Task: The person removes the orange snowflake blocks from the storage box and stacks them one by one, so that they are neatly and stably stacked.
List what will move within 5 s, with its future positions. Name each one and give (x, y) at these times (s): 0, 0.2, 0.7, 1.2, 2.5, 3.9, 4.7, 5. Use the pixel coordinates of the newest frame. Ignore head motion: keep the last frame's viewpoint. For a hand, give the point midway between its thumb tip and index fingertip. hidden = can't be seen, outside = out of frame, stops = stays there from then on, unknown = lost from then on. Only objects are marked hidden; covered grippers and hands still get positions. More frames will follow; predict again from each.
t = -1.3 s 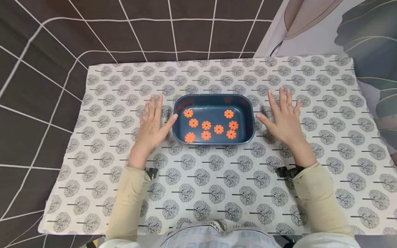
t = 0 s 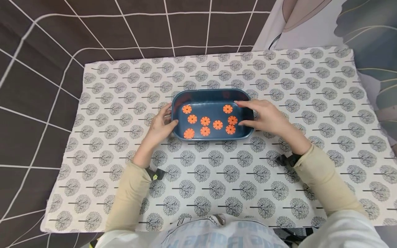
orange snowflake block: (231, 130) (231, 130) (231, 130) (231, 130) (228, 130) (239, 114) (265, 112) (266, 114)
right hand: (241, 115) (237, 118) (230, 128) (231, 131) (230, 132) (241, 116) (267, 115) (268, 117)

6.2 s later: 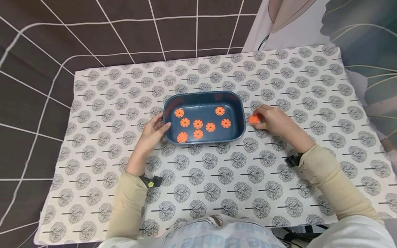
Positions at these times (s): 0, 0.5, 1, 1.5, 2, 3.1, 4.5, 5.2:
right hand: (256, 121) (258, 117) (257, 105) (244, 106) (228, 118) (226, 126) stops

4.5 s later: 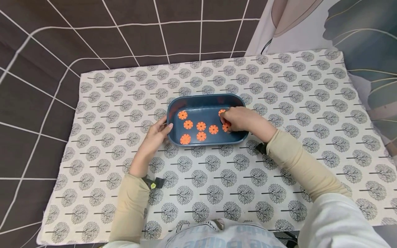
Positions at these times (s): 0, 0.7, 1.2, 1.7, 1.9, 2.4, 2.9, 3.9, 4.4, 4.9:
orange snowflake block: (226, 127) (226, 125) (235, 121) (251, 118) (255, 117) (259, 120) (258, 122) stops
right hand: (229, 130) (229, 128) (236, 124) (253, 119) (258, 119) (262, 121) (260, 124) stops

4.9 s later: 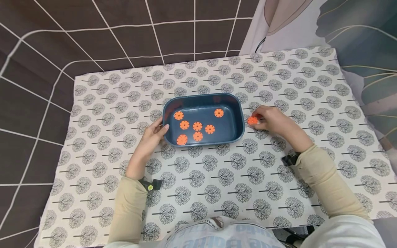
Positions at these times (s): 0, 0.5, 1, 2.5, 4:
right hand: (255, 123) (260, 116) (254, 101) (214, 113) (219, 115)

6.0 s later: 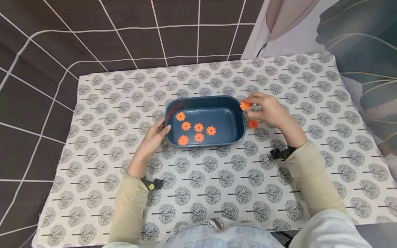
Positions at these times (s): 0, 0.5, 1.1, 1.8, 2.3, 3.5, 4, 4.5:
orange snowflake block: (246, 105) (256, 112) (255, 121) (253, 123) stops
right hand: (247, 108) (258, 114) (257, 122) (254, 124) (254, 125) (253, 111) (236, 110) (220, 117)

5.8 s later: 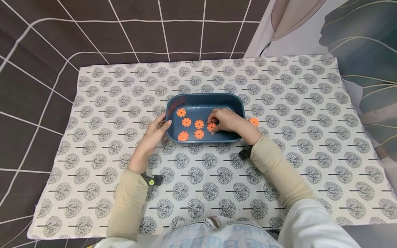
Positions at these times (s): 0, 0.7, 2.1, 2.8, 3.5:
orange snowflake block: (212, 127) (212, 127) (223, 120) (252, 114) (255, 118)
right hand: (212, 130) (212, 129) (223, 121) (253, 116) (257, 119)

